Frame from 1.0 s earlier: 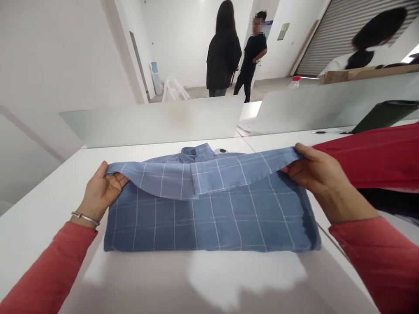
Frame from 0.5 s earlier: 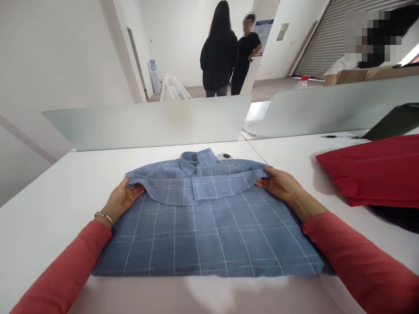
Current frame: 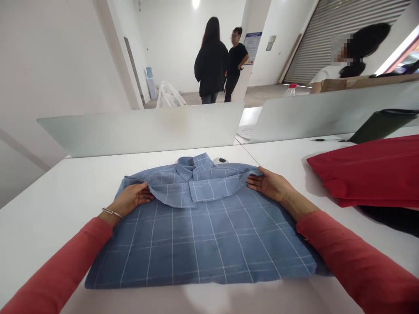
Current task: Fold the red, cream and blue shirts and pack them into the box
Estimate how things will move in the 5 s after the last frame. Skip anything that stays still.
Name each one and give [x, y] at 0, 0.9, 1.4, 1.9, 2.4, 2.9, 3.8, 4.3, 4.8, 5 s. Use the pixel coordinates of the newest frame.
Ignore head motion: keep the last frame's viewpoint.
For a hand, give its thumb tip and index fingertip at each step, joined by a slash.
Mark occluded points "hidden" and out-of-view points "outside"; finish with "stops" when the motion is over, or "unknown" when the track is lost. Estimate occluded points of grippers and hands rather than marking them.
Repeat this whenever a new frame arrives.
blue checked shirt: [200, 229] [196, 221] [196, 219] [196, 221] stops
left hand: [149, 183]/[152, 188] [188, 178]/[193, 167] [201, 176]/[196, 163] [199, 176]/[203, 174] [195, 170]/[197, 166] [174, 165]/[177, 163] [175, 172]/[178, 168] [173, 172]/[175, 166] [174, 172]/[175, 165] [178, 170]/[177, 165]
right hand: [256, 169]/[251, 172] [204, 154]/[207, 151] [201, 152]/[205, 160] [207, 160]/[209, 157] [206, 151]/[208, 154] [206, 154]/[205, 154] [180, 165]/[179, 166] unknown

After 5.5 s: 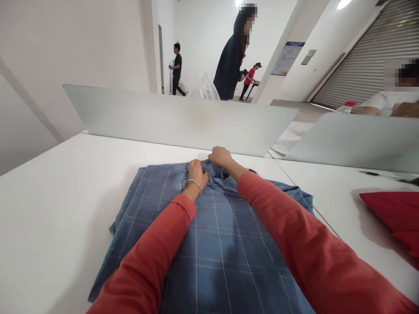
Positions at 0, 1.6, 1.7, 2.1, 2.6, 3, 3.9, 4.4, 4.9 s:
blue checked shirt: [209, 234] [209, 238] [209, 239] [208, 237] [207, 233] [207, 234] [214, 230] [218, 228] [218, 227]
left hand: [204, 172]/[203, 166] [207, 175]/[210, 163] [209, 174]/[213, 166] [206, 173]/[212, 170] [205, 174]/[212, 162] [215, 172]/[214, 175] [224, 167]/[225, 163] [219, 179]/[219, 177] [220, 163]/[222, 162]
right hand: [211, 157]/[211, 156] [229, 139]/[224, 140] unknown

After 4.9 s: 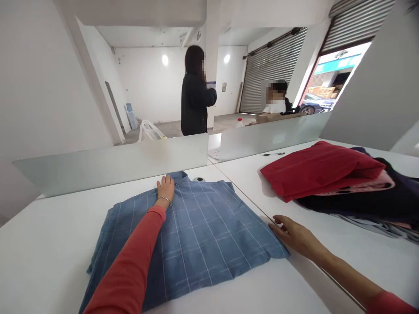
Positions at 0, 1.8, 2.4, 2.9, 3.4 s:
blue checked shirt: [185, 233] [196, 251] [167, 264] [159, 267] [155, 265]
left hand: [172, 184]/[175, 182] [211, 270]/[211, 272] outside/[100, 310] outside/[126, 300] [124, 268]/[117, 249]
right hand: [270, 222]/[271, 222] [211, 174]/[212, 169] [132, 223]/[139, 215] unknown

